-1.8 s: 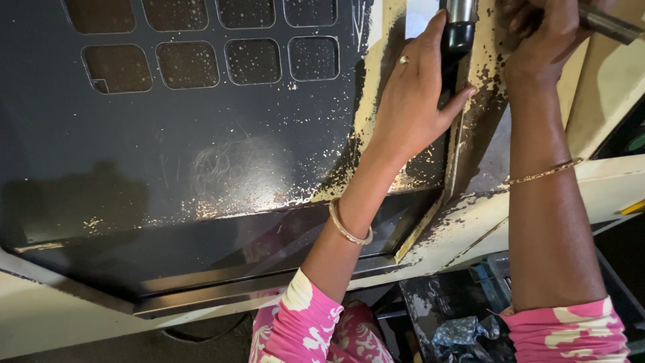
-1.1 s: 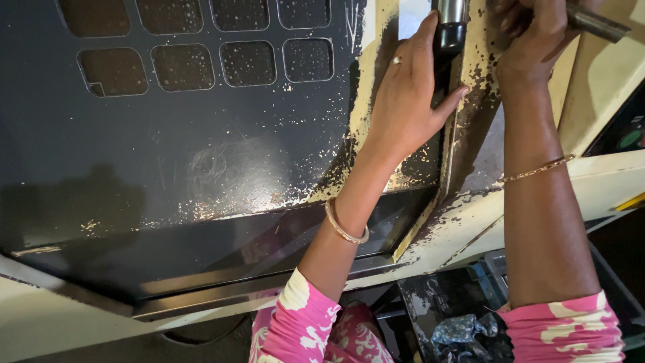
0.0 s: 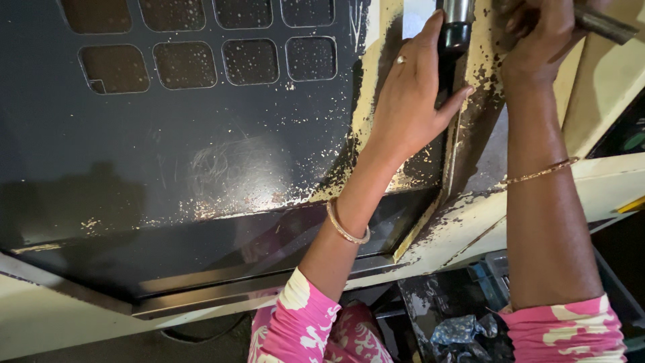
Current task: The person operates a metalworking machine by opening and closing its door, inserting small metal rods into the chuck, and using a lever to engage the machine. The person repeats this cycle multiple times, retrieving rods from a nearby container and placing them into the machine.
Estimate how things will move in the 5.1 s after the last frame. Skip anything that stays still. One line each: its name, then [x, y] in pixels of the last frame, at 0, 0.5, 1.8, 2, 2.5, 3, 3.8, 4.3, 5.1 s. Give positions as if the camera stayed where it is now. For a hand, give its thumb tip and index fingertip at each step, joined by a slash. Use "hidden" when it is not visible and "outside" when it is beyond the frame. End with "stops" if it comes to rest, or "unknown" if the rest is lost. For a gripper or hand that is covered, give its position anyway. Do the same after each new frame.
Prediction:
dark sliding machine door with windows and handle: [239, 141] [239, 141] [227, 134] [187, 134] [139, 136] [87, 110] [93, 122] [98, 122] [88, 124]
steel rod: [588, 17] [552, 7] [565, 13] [558, 21] [517, 2] [265, 41] [229, 72] hidden hidden
machined steel rod: hidden hidden hidden hidden hidden [201, 46] [201, 46] [210, 44] [231, 52]
left hand: [471, 89]/[435, 15] [476, 44]/outside outside outside [194, 2]/[182, 3] outside outside outside outside
right hand: outside/[523, 7] outside outside outside outside [250, 48]/[244, 52] [217, 67]/[216, 53] [223, 37]/[223, 39] [240, 39]/[229, 39]

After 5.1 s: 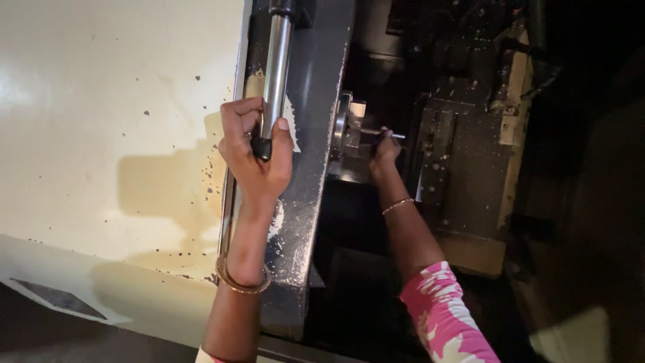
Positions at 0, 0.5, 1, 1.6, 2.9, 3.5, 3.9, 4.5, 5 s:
dark sliding machine door with windows and handle: [285, 182] [270, 185] [257, 184] [259, 183] [263, 188] [255, 189] [255, 184] [248, 177] [240, 165]
steel rod: hidden hidden [401, 144] hidden [370, 120] [385, 120] [383, 118] [380, 113] [396, 112]
machined steel rod: [384, 133] [378, 132] [371, 129] [371, 129] [389, 126] [381, 130] [387, 128] [379, 128] [360, 299]
left hand: [276, 115]/[260, 103] [271, 106]/[257, 100] [271, 104]/[254, 98] [267, 104]/[250, 94] [273, 100]/[259, 98] [267, 101]/[252, 94] [271, 98]/[253, 95] [277, 100]/[262, 101] [270, 102]/[259, 94]
right hand: [392, 123]/[381, 122] [383, 116]/[375, 115] [369, 152]/[394, 120] [357, 163]/[369, 149] [382, 127]/[384, 119] [375, 132]/[373, 123] [384, 127]/[378, 122] [366, 120]/[367, 125] [374, 301]/[368, 286]

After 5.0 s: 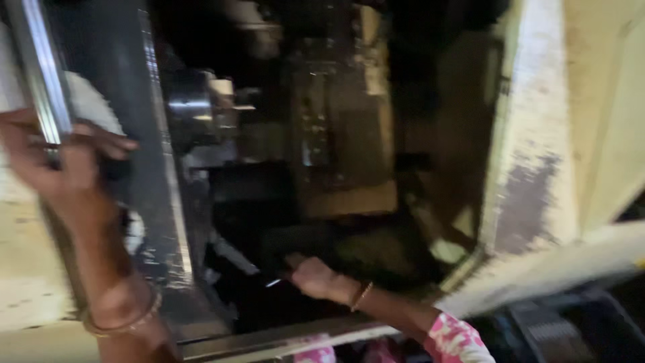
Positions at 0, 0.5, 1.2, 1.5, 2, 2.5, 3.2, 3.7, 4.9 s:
dark sliding machine door with windows and handle: [111, 182] [184, 184] [285, 188] [316, 190] [282, 203] stops
machined steel rod: [281, 279] [616, 271] outside [604, 272] [545, 294] [548, 292] [570, 293] [485, 345] [479, 346]
right hand: [295, 276]/[286, 264] [615, 281]/[609, 257] outside [592, 297]/[598, 290] [543, 304]/[546, 299] [547, 303]/[552, 298] [559, 301]/[565, 296] [500, 346]/[495, 337] [500, 349]/[486, 342]

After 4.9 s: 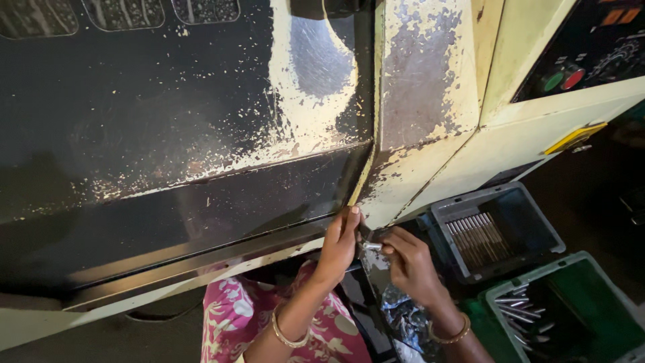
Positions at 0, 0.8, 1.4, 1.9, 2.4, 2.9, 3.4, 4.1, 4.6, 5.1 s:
machined steel rod: [376, 247] [370, 251] [374, 254] [380, 260] [398, 251] [411, 233] [414, 220] [502, 219] [500, 228] [500, 228]
small dark metal gauge: [365, 235] [368, 243] [374, 247] [377, 246] [363, 245] hidden hidden hidden hidden hidden
left hand: [355, 209]/[364, 225] [364, 217]/[367, 229] [374, 218]/[374, 235] [377, 220]/[375, 232] [362, 216]/[362, 223] [400, 179]/[388, 138] [427, 33]/outside [400, 46]/outside [401, 45]/outside [414, 32]/outside
right hand: [393, 248]/[379, 243] [376, 244]/[373, 253] [369, 268]/[372, 258] [367, 267]/[375, 269] [375, 248]/[386, 251] [392, 237]/[392, 238] [407, 223]/[410, 227] [509, 221]/[511, 223] [512, 221]/[516, 218] [519, 296]/[526, 296]

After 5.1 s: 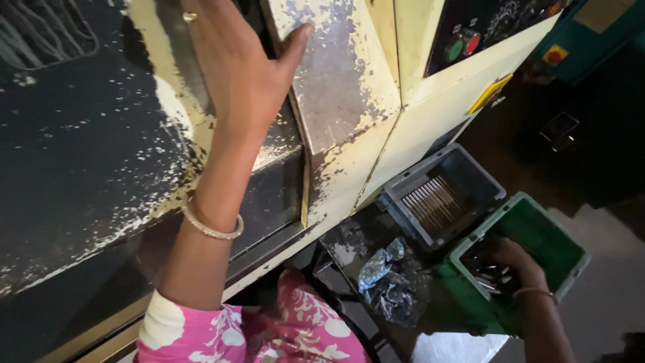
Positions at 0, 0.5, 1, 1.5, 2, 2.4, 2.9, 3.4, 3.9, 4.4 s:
steel rod: hidden hidden [577, 169] [417, 3] outside outside outside outside outside outside
left hand: [305, 40]/outside [304, 31]/outside [306, 35]/outside [301, 31]/outside [289, 33]/outside [283, 36]/outside [277, 33]/outside [279, 36]/outside stops
right hand: [484, 250]/[490, 248] [466, 259]/[472, 238] [532, 185]/[540, 179] outside outside outside outside outside outside outside

